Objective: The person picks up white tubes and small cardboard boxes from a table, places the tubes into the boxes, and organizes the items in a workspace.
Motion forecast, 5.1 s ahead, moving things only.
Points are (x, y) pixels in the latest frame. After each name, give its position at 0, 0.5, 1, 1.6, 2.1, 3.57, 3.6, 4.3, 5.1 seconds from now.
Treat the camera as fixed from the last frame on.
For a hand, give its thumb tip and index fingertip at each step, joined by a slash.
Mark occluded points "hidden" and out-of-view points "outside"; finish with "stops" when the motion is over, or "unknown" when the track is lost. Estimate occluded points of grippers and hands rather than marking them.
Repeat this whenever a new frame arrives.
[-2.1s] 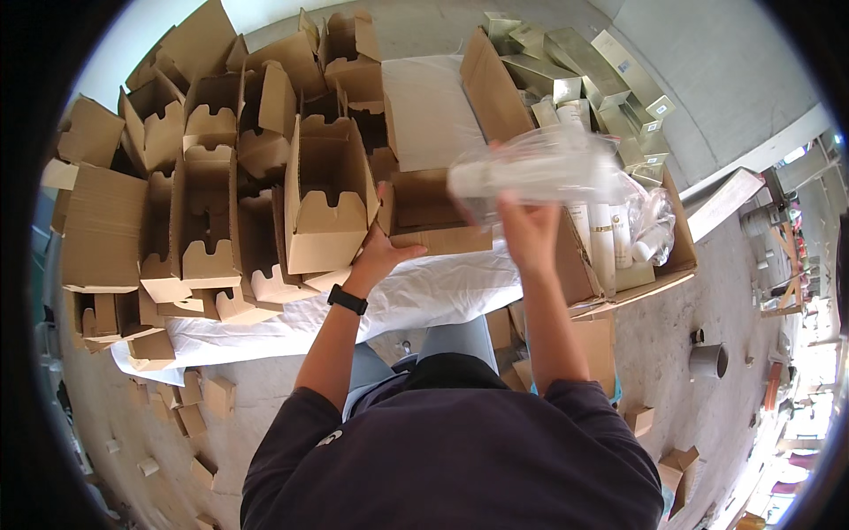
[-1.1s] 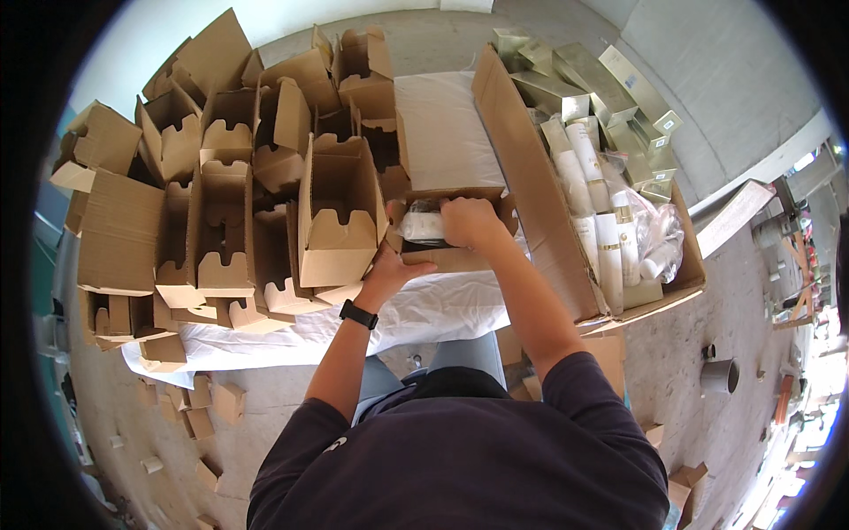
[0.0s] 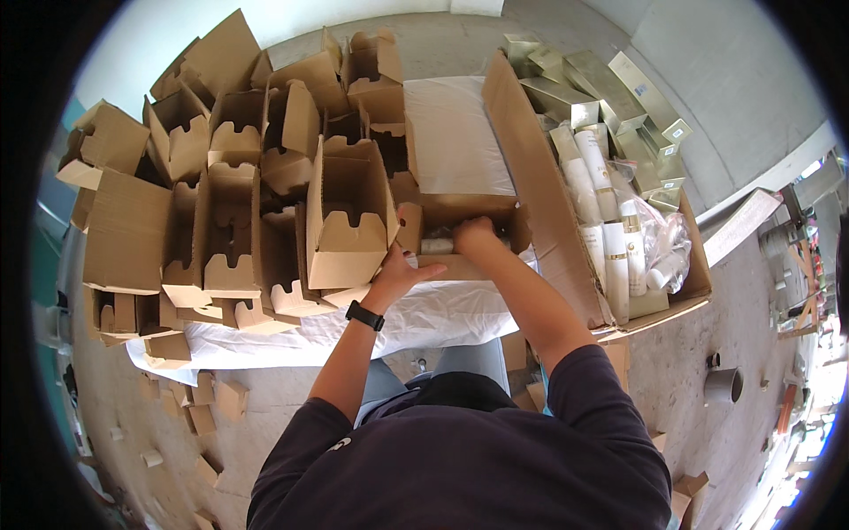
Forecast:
small cardboard box: (464, 240) (466, 241) (466, 239) (464, 237) (465, 242) (485, 140) stops
small cardboard box: (389, 147) (389, 147) (389, 147) (389, 147) (389, 147) (389, 147) (389, 147) (387, 140) (452, 232)
left hand: (440, 271)/(401, 210) (435, 273)/(395, 219) (440, 276)/(420, 224) (431, 240)/(424, 227) (432, 239)/(414, 214) (437, 294)/(429, 260) (438, 293)/(429, 260) (438, 293)/(430, 262) (403, 261)/(392, 240)
right hand: (463, 248)/(463, 240) (531, 252)/(547, 237) (520, 239)/(513, 219) (500, 240)/(510, 225) (499, 235)/(507, 209) (474, 155)/(508, 137) (474, 148)/(508, 132) (401, 188)/(394, 161) (517, 247)/(504, 243)

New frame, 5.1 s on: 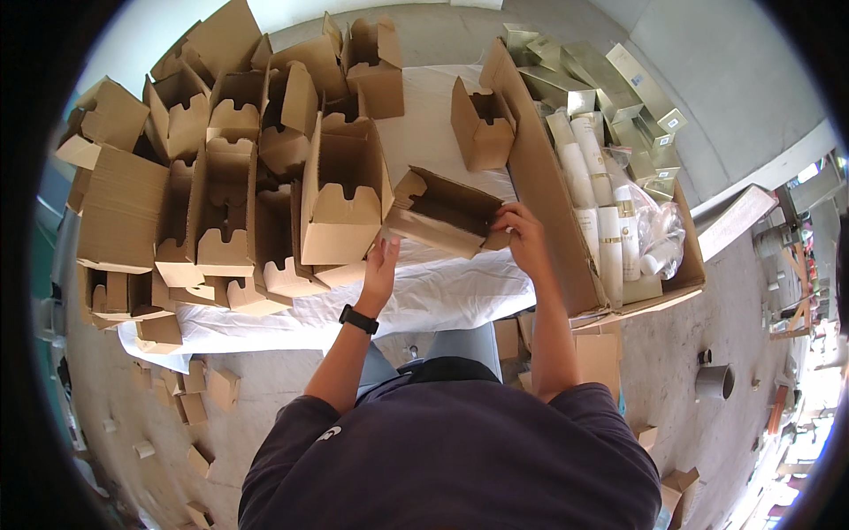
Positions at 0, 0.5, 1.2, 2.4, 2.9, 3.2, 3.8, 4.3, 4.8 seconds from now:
small cardboard box: (447, 215) (456, 226) (465, 236) (459, 233) (451, 216) (452, 204) (456, 209) stops
left hand: (398, 242)/(387, 222) (386, 235)/(398, 222) (414, 233)/(396, 203) (418, 233)/(401, 201) (439, 252)/(418, 217) (432, 241)/(411, 222) stops
right hand: (511, 231)/(499, 227) (512, 238)/(516, 217) (504, 244)/(530, 225) (489, 236)/(485, 224) (470, 209)/(480, 176) (505, 216)/(519, 182) (612, 261)/(622, 268) (607, 267)/(619, 275) (619, 267)/(636, 260)

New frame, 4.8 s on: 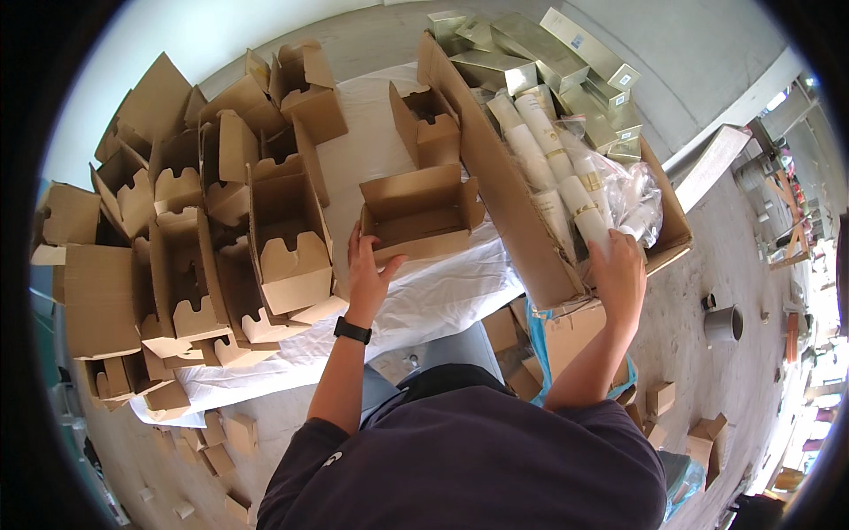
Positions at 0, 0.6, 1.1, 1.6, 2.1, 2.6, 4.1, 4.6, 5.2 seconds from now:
white tube with gold band: (588, 221) (589, 188) (412, 202) (414, 223) (418, 224) (418, 224) (418, 224) hidden hidden
right hand: (595, 244)/(612, 233) (587, 227)/(576, 189) (433, 215)/(421, 187) (430, 221)/(424, 213) (462, 215)/(465, 197) (492, 227)/(494, 208) (471, 227)/(464, 207) (463, 218)/(471, 199) (459, 224)/(449, 184)

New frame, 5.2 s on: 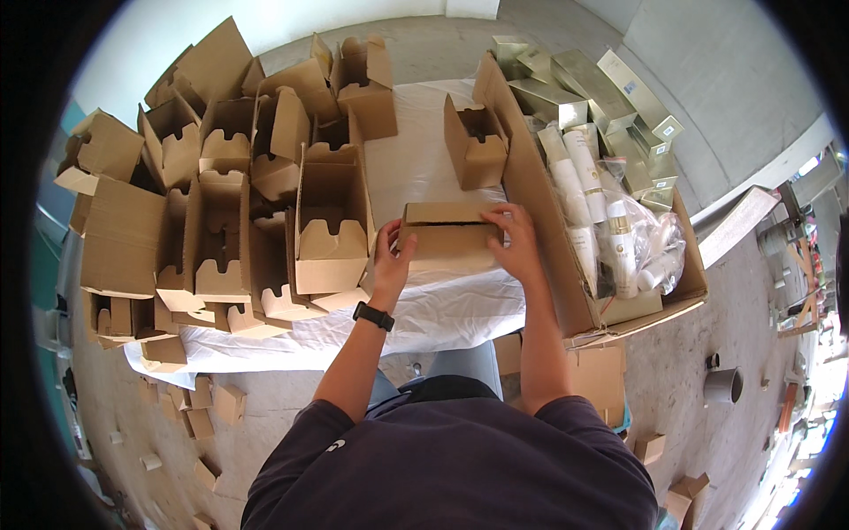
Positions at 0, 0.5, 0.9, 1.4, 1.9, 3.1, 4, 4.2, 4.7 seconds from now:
small cardboard box: (448, 236) (449, 236) (470, 224) (493, 191) (486, 183) hidden (497, 202) stops
small cardboard box: (333, 219) (333, 219) (333, 219) (333, 219) (333, 219) (405, 189) (429, 260) stops
left hand: (413, 236)/(400, 220) (406, 239)/(400, 227) (409, 276)/(405, 262) (417, 285)/(414, 270) (419, 283)/(416, 270) (385, 260)/(403, 251) (361, 273)/(367, 247) (366, 279)/(372, 267) (396, 289)/(394, 272)
right hand: (491, 242)/(489, 203) (470, 259)/(468, 221) (478, 259)/(489, 215) (483, 222)/(508, 192) (469, 210)/(503, 177) (477, 238)/(477, 234) (490, 288)/(486, 287) (490, 274)/(471, 262) (486, 296)/(464, 281)

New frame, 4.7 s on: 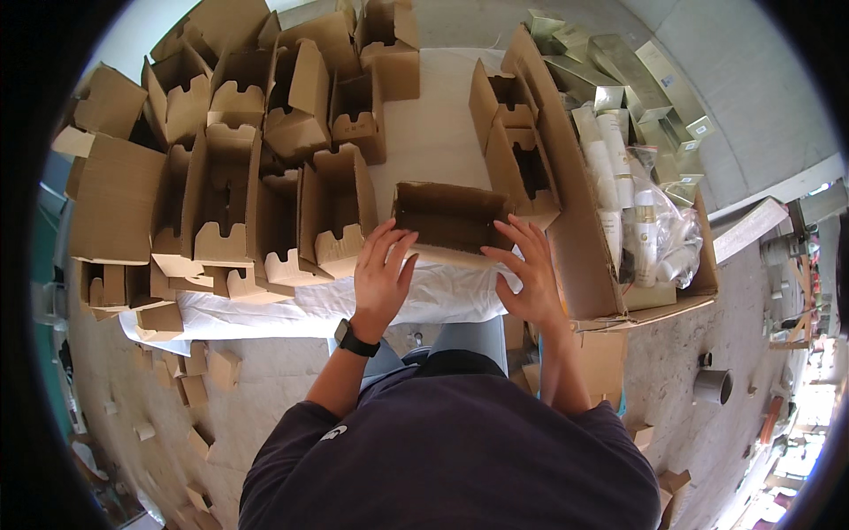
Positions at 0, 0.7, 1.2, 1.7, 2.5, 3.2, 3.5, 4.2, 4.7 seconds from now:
white gold-banded tube in clear plastic bag: (645, 238) (645, 238) (641, 229) (641, 232) (671, 218) (513, 182) (443, 206) (442, 228) (450, 228)
right hand: (508, 270)/(489, 252) (512, 274)/(511, 249) (627, 245)/(654, 240) (625, 245)/(655, 239) (649, 237)/(667, 242) (481, 204)/(490, 168) (460, 223)/(459, 195) (455, 226)/(453, 212) (533, 223)/(526, 209)

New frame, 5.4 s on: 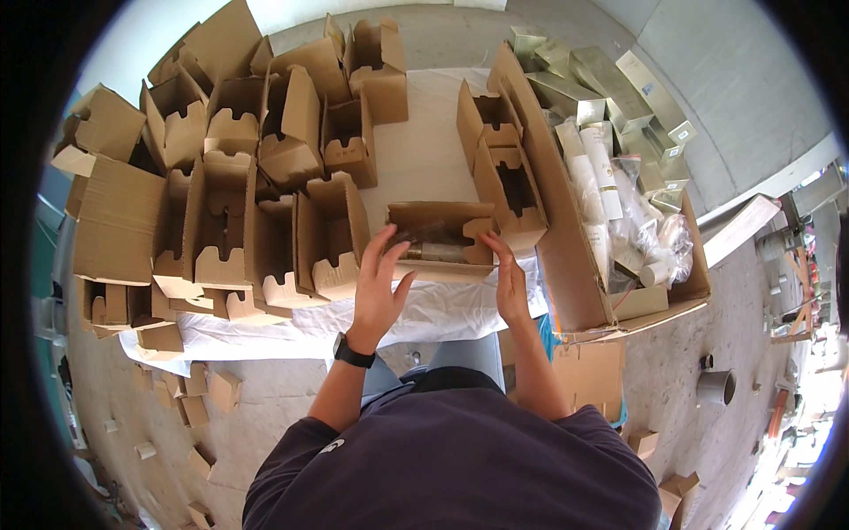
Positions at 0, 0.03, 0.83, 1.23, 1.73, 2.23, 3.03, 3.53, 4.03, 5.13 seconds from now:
small cardboard box: (440, 241) (441, 241) (440, 242) (441, 240) (440, 243) (441, 246) (442, 253) (431, 177) (443, 142) (443, 144)
small cardboard box: (378, 70) (378, 70) (378, 70) (378, 70) (378, 70) (378, 70) (378, 70) (378, 70) (378, 70) (417, 16)
left hand: (411, 272)/(405, 247) (411, 271)/(398, 241) (419, 272)/(387, 240) (401, 252)/(380, 231) (400, 256)/(386, 237) (410, 282)/(391, 259) (411, 284)/(390, 259) (412, 287)/(387, 256) (416, 295)/(395, 260) (417, 300)/(400, 263)
right hand: (509, 254)/(485, 239) (509, 253)/(485, 239) (491, 258)/(489, 235) (481, 252)/(500, 227) (470, 266)/(479, 202) (469, 277)/(461, 223) (470, 280)/(454, 228) (435, 208)/(453, 158) (422, 139)/(454, 105) (457, 43)/(453, 41)

